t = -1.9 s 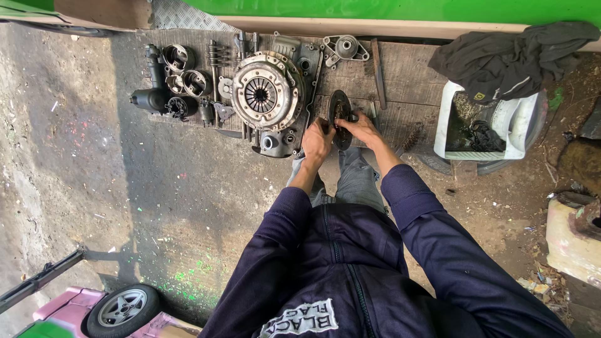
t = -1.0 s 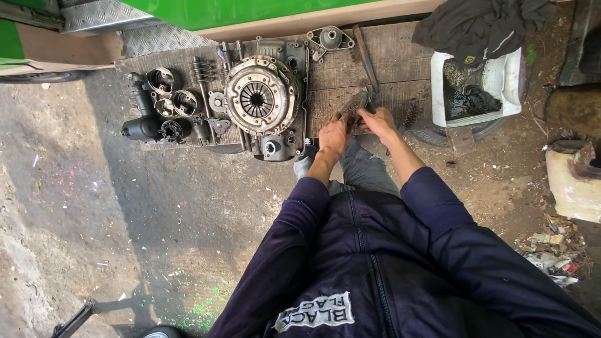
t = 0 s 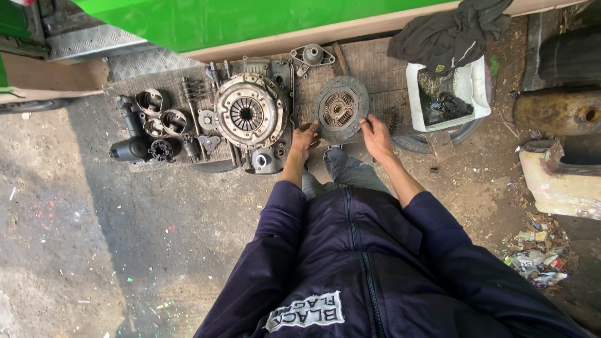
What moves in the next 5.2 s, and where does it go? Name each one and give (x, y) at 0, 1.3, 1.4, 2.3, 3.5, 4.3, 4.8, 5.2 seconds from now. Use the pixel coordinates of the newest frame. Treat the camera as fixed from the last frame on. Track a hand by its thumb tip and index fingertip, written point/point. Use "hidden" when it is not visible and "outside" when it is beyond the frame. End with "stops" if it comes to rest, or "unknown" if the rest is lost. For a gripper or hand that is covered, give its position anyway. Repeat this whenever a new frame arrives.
dark round clutch disc: (341, 109) (335, 84) (335, 83) (340, 88) (303, 147) (229, 131) (209, 123) (214, 121)
small paintbrush with pale bristles: (363, 104) (363, 104) (363, 104) (363, 104) (363, 104) (322, 134) (299, 125) (257, 136)
left hand: (316, 122)/(313, 124) (307, 103)/(297, 89) (307, 102)/(299, 88) (310, 104)/(303, 89) (290, 156)/(283, 150) (204, 138)/(195, 130) (190, 124)/(178, 114) (195, 124)/(185, 115)
right hand: (361, 119)/(360, 122) (363, 108)/(357, 99) (364, 107)/(358, 99) (365, 111)/(359, 104) (353, 136)/(362, 122) (327, 142)/(333, 144) (323, 133)/(327, 137) (290, 143)/(294, 141)

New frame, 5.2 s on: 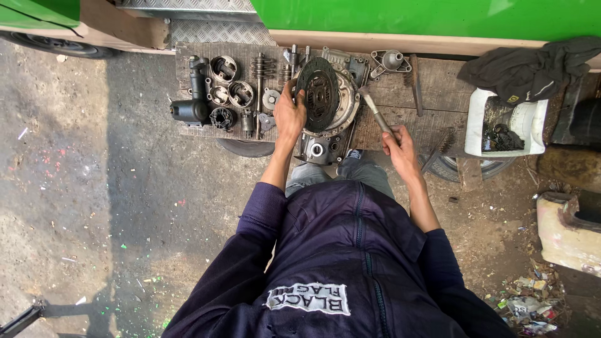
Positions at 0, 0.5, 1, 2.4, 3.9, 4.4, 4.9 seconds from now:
small paintbrush with pale bristles: (378, 116) (339, 81) (341, 88) (327, 92) (334, 91) (325, 89) (337, 100)
left hand: (301, 91)/(292, 80) (291, 92)/(282, 82) (290, 94)/(281, 82) (297, 91)/(285, 80) (297, 92)/(284, 79) (293, 88)/(282, 76) (284, 86)/(274, 81)
right hand: (384, 134)/(385, 133) (357, 88)/(357, 88) (348, 97)/(346, 87) (339, 98)/(337, 96) (341, 95)/(342, 96) (338, 101)/(340, 99) (343, 111)/(347, 108)

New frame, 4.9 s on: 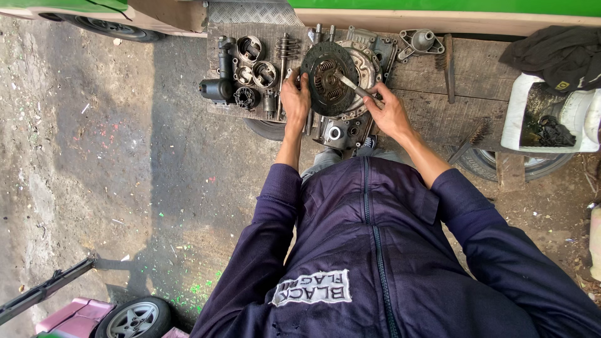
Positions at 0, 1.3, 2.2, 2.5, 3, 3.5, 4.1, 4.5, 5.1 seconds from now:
small paintbrush with pale bristles: (357, 89) (355, 102) (367, 110) (365, 109) (371, 90) (363, 102) (366, 110) (362, 102) (355, 85)
left hand: (304, 75)/(295, 69) (309, 74)/(302, 68) (308, 76)/(300, 72) (310, 73)/(302, 67) (308, 71)/(301, 65) (310, 68)/(303, 61) (302, 79)/(294, 74) (301, 93)/(294, 90) (301, 96)/(291, 95)
right hand: (362, 101)/(366, 98) (361, 116)/(356, 103) (370, 120)/(366, 107) (369, 118)/(365, 109) (376, 106)/(372, 101) (373, 104)/(370, 97) (370, 115)/(366, 103) (366, 116)/(365, 99) (359, 93)/(355, 83)

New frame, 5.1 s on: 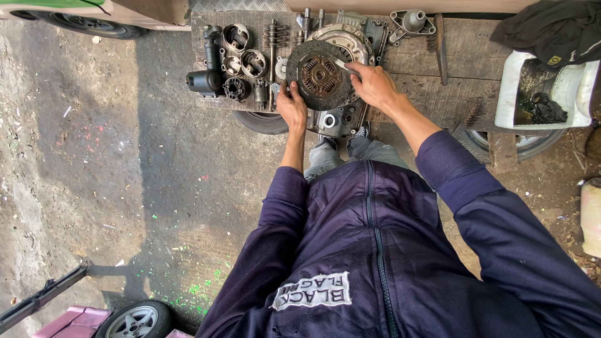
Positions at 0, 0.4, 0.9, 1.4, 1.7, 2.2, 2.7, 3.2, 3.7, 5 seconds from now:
dark round clutch disc: (319, 75) (322, 74) (326, 71) (328, 67) (328, 67) (327, 70) (326, 73) (326, 69) stops
small paintbrush with pale bristles: (348, 69) (331, 71) (363, 83) (362, 63) (351, 71) (360, 59) (340, 78) (342, 70) (353, 86) (349, 68)
left hand: (293, 82)/(283, 81) (297, 78)/(288, 75) (300, 76)/(290, 72) (304, 69)/(296, 63) (303, 69)/(296, 64) (300, 68)/(292, 63) (300, 67)/(293, 60) stops
right hand: (353, 77)/(348, 67) (340, 77)/(336, 70) (373, 92)/(376, 85) (362, 66)/(367, 61) (350, 76)/(353, 69) (352, 65)/(353, 65) (340, 79)/(341, 76) (343, 74)/(343, 69) (353, 103)/(354, 85) (353, 83)/(346, 72)

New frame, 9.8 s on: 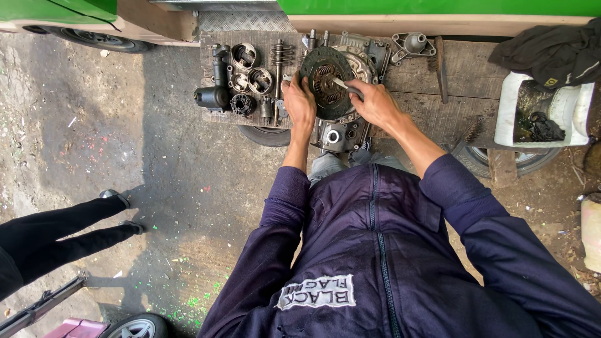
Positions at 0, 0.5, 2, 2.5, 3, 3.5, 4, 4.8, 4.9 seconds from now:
small paintbrush with pale bristles: (348, 88) (339, 95) (350, 107) (358, 94) (366, 98) (362, 102) (361, 105) (366, 97) (364, 104)
right hand: (352, 98)/(347, 88) (347, 111)/(341, 93) (358, 115)/(355, 104) (361, 103)/(358, 99) (367, 101)/(365, 96) (364, 107)/(361, 97) (368, 111)/(365, 102) stops

